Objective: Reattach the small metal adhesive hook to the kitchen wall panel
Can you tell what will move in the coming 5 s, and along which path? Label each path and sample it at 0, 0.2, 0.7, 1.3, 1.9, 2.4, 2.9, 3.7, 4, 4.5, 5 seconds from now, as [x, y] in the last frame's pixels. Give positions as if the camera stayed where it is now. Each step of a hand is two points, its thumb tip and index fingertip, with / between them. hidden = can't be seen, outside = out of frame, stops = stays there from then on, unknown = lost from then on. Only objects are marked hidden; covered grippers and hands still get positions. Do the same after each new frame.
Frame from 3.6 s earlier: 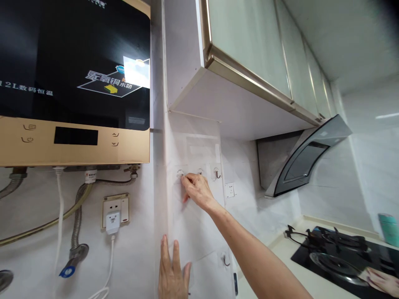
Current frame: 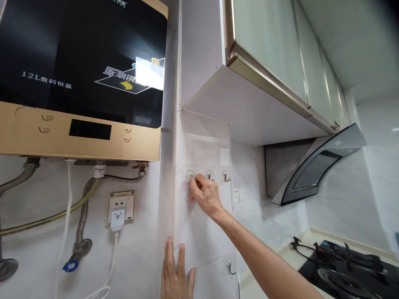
left hand: [185, 265]/[182, 246] [185, 265]/[181, 247] [185, 265]/[182, 247] [185, 267]/[182, 248] [184, 265]/[181, 248] [184, 265]/[182, 247] [184, 265]/[181, 247] [189, 184]/[189, 176] [194, 182]/[193, 180] [197, 179]/[193, 181] [199, 179]/[193, 182]
right hand: [191, 179]/[194, 190] [192, 179]/[196, 189] [194, 181]/[198, 186] [186, 185]/[185, 197] [196, 182]/[194, 186] [192, 181]/[193, 187] [191, 181]/[191, 186] [189, 182]/[189, 184] [190, 183]/[188, 182] [192, 184]/[189, 184] [197, 189]/[193, 185]

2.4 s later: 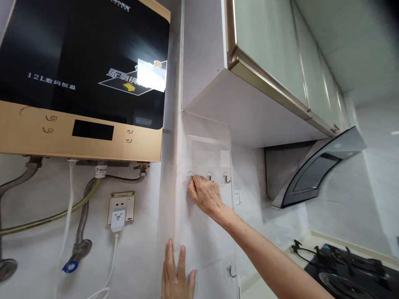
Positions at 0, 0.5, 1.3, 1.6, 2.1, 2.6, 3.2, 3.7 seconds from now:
left hand: [184, 267]/[182, 248] [185, 267]/[182, 248] [190, 185]/[190, 177] [195, 183]/[194, 181] [198, 180]/[194, 183] stops
right hand: [193, 182]/[193, 188] [192, 182]/[192, 187] [190, 183]/[190, 185] [191, 184]/[189, 183] [193, 185]/[190, 185] [198, 190]/[194, 186] [200, 190]/[195, 174] [198, 189]/[190, 173]

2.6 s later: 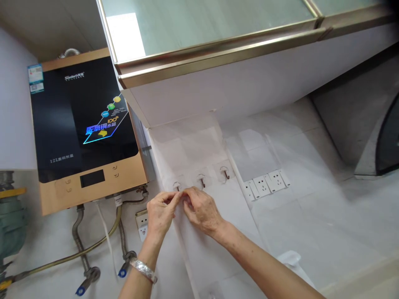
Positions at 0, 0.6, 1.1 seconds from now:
right hand: [187, 201]/[183, 198] [189, 201]/[180, 185] [188, 200]/[177, 185]

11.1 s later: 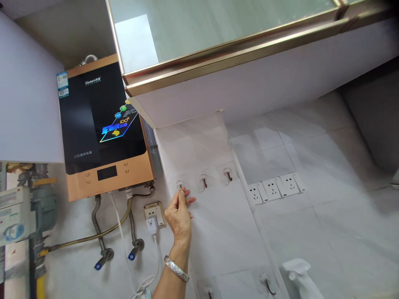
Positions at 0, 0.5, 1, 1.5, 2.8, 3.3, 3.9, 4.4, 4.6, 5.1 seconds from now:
small metal hook: [181, 187] [181, 188] [181, 188] [181, 187] [179, 183] [178, 193] [176, 210] [169, 229] [164, 237] [161, 233]
left hand: [183, 190]/[184, 189] [182, 190]/[182, 190] [181, 191]/[184, 192] [183, 192]/[185, 191] [178, 184]/[180, 181] [181, 192]/[184, 185] [174, 213]/[185, 207] [170, 237]/[180, 230] [165, 244]/[177, 242] [165, 239]/[174, 231]

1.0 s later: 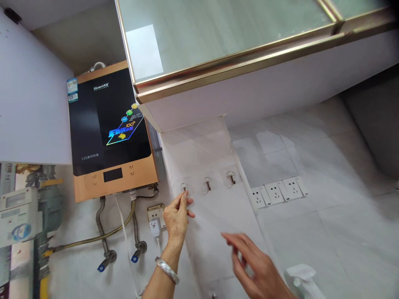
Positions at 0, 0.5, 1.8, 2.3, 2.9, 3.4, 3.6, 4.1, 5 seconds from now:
small metal hook: [185, 190] [185, 190] [184, 186] [183, 195] [182, 212] [174, 230] [169, 238] [167, 233] [184, 190]
left hand: [185, 193]/[188, 194] [187, 194]/[189, 193] [182, 186]/[184, 183] [185, 194]/[188, 188] [180, 214]/[189, 209] [175, 238]/[185, 231] [171, 244]/[182, 242] [171, 239]/[179, 232] [200, 237]/[191, 219]
right hand: [237, 260]/[222, 241] [197, 207]/[189, 188] [198, 200]/[190, 184] [187, 191]/[185, 195] [180, 206]/[185, 217] [167, 227]/[178, 234] [161, 234]/[173, 241] [155, 240]/[167, 243] [181, 192]/[187, 191]

